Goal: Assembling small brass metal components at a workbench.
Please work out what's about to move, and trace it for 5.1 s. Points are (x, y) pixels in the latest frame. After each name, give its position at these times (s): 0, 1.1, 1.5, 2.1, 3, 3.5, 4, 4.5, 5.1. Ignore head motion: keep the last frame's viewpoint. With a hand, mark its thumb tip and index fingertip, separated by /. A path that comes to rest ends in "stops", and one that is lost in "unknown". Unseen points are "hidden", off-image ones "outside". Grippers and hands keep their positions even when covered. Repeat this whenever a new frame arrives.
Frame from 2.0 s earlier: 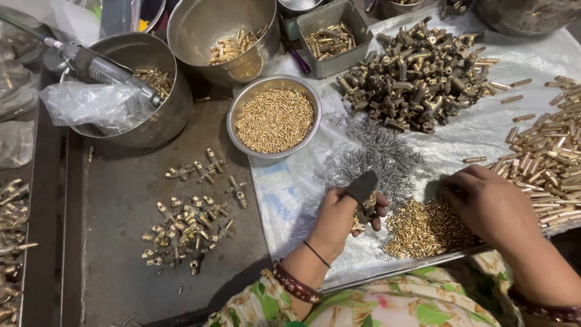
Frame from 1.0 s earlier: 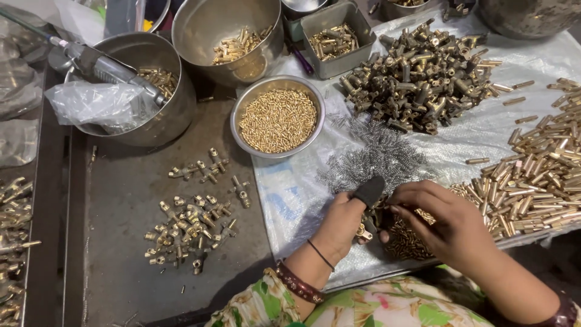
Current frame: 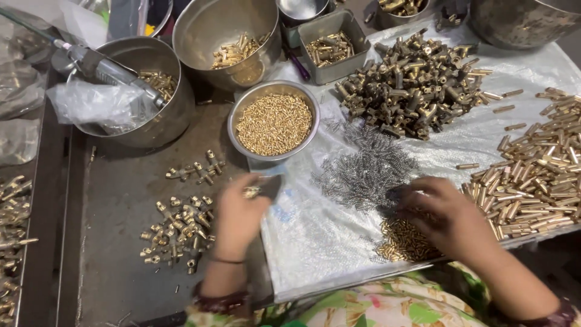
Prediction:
pile of assembled brass fittings: (183, 223) (171, 220) (172, 228) (147, 239) (129, 246) (138, 234) stops
dark brass fitting body: hidden hidden hidden hidden hidden (472, 128) (345, 179) (372, 206) (364, 195)
left hand: (264, 198)/(260, 175) (222, 226)/(221, 192) (246, 208)/(240, 174) (228, 202)/(214, 161) (209, 258)/(198, 207) (239, 229)/(226, 178) (354, 192)/(353, 175) (378, 224)/(383, 205) (372, 214)/(382, 193)
right hand: (409, 222)/(403, 207) (461, 132)/(469, 118) (454, 135)/(463, 109) (445, 137)/(455, 116) (456, 140)/(464, 119) (478, 125)/(473, 121) (377, 212)/(381, 199) (398, 201)/(390, 189) (463, 171)/(462, 156)

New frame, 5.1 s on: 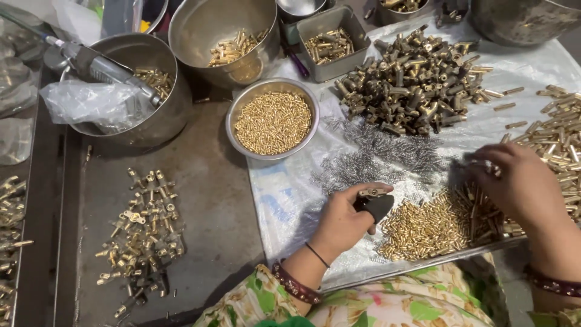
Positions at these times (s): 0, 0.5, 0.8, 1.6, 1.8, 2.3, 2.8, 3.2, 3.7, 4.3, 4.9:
dark brass fitting body: (372, 193) (384, 209) (387, 210) (368, 207) (367, 203) (373, 210) hidden hidden hidden hidden hidden
dark brass fitting body: hidden hidden hidden hidden hidden hidden (451, 117) (462, 120) (361, 193) (380, 199) (380, 198)
brass rod: (486, 165) (428, 177) (400, 199) hidden hidden hidden hidden hidden hidden hidden hidden
left hand: (381, 211)/(390, 191) (385, 228)/(397, 209) (387, 229)/(395, 208) (368, 182)/(379, 203) (369, 177)/(379, 206) (364, 194)/(376, 205) (374, 194)/(382, 208) (371, 198)/(387, 192) (375, 204)/(380, 192) (384, 215)/(393, 204) (381, 218)/(393, 202)
right hand: (472, 167)/(471, 153) (439, 185)/(433, 168) (414, 198)/(405, 189) (397, 213)/(391, 199) (396, 210)/(397, 198) (387, 211)/(388, 197) (455, 125)/(458, 110) (465, 129)/(473, 121) (419, 198)/(416, 184) (413, 208)/(404, 193) (414, 202)/(407, 193)

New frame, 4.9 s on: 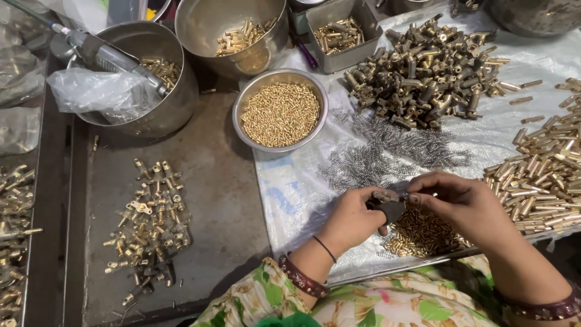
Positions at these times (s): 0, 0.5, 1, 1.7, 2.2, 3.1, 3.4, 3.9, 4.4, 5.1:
dark brass fitting body: (385, 195) (383, 193) (385, 195) (389, 199) (386, 202) (384, 202) (388, 205) (385, 220) (369, 207) (373, 210)
left hand: (385, 215)/(398, 200) (384, 211)/(397, 202) (384, 215)/(392, 197) (383, 214)/(389, 194) (384, 219)/(389, 199) (384, 219)/(390, 198) (386, 224)/(391, 209) (389, 214)/(400, 210) (371, 183)/(383, 201) (367, 192)/(379, 202)
right hand: (419, 200)/(412, 190) (416, 197)/(406, 186) (417, 192)/(410, 186) (424, 191)/(419, 181) (467, 137)/(469, 128) (408, 189)/(397, 181) (405, 197)/(396, 189) (404, 206)/(395, 194) (414, 208)/(401, 194) (393, 209)/(388, 191)

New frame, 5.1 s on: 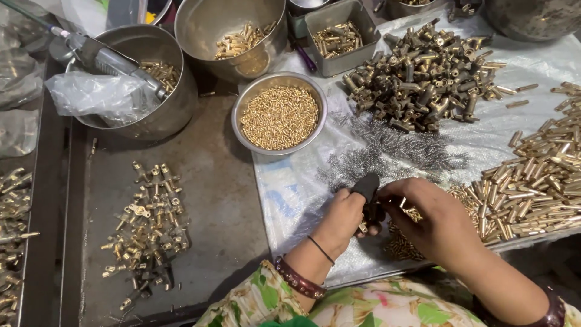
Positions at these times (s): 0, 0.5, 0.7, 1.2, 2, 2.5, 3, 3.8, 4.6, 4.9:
dark brass fitting body: hidden hidden (463, 117) (379, 200) (367, 197) (371, 202) (379, 209) (384, 200) (377, 206) (384, 206)
brass rod: hidden hidden hidden hidden hidden hidden hidden hidden (435, 164) (395, 192)
left hand: (364, 194)/(376, 205) (377, 191)/(386, 213) (376, 199)/(381, 219) (382, 217)/(387, 194) (380, 210)/(384, 205) (390, 216)/(393, 216) (383, 226)/(383, 213) (389, 224)/(385, 205) (385, 219)/(390, 203) (386, 221)/(390, 203)
right hand: (391, 212)/(386, 194) (409, 192)/(411, 170) (468, 124)/(473, 110) (439, 160)/(433, 145) (449, 188)/(449, 171) (455, 185)/(447, 170) (397, 208)/(396, 200) (400, 205)/(397, 191) (444, 173)/(439, 150) (409, 190)/(404, 182)

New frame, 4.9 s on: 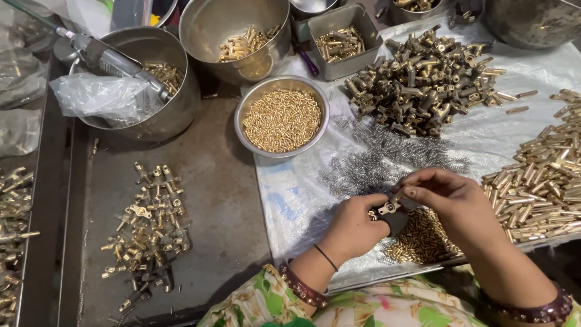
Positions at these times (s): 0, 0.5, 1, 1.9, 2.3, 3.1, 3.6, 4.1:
dark brass fitting body: (388, 208) (390, 209) (393, 208) (369, 203) (374, 209) hidden hidden hidden
dark brass fitting body: hidden hidden hidden hidden hidden hidden (455, 111) (358, 179)
left hand: (389, 223)/(393, 205) (391, 225)/(394, 201) (390, 227)/(402, 214) (370, 181)/(383, 203) (373, 187)/(385, 202) (296, 182)/(310, 180) (232, 181)/(235, 153) (357, 196)/(365, 176)
right hand: (413, 192)/(408, 184) (420, 196)/(418, 186) (413, 203)/(406, 190) (403, 220)/(399, 206) (399, 210)/(397, 195) (434, 173)/(436, 166) (454, 118)/(459, 105) (405, 206)/(398, 188)

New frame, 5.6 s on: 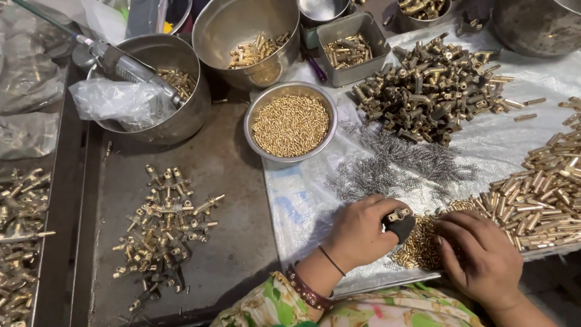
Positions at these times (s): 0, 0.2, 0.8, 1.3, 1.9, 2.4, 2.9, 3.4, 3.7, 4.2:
dark brass fitting body: (398, 216) (400, 220) (406, 223) (406, 224) (407, 222) (380, 206) (289, 176) (393, 209) (406, 222) (412, 232)
brass rod: hidden hidden hidden hidden hidden hidden hidden (485, 182) (416, 211) (424, 222)
left hand: (392, 230)/(402, 208) (403, 232)/(406, 213) (402, 236)/(413, 213) (404, 238)/(412, 216) (405, 236)/(412, 213) (384, 217)/(395, 199) (307, 186)/(315, 164) (395, 233)/(415, 210) (407, 237)/(412, 212) (409, 252)/(415, 240)
right hand: (440, 235)/(442, 224) (439, 236)/(440, 224) (438, 236)/(437, 224) (436, 238)/(434, 224) (438, 238)/(435, 223) (446, 237)/(449, 221) (481, 219)/(486, 205) (494, 192)/(488, 180) (435, 208)/(427, 197) (433, 221)/(422, 213)

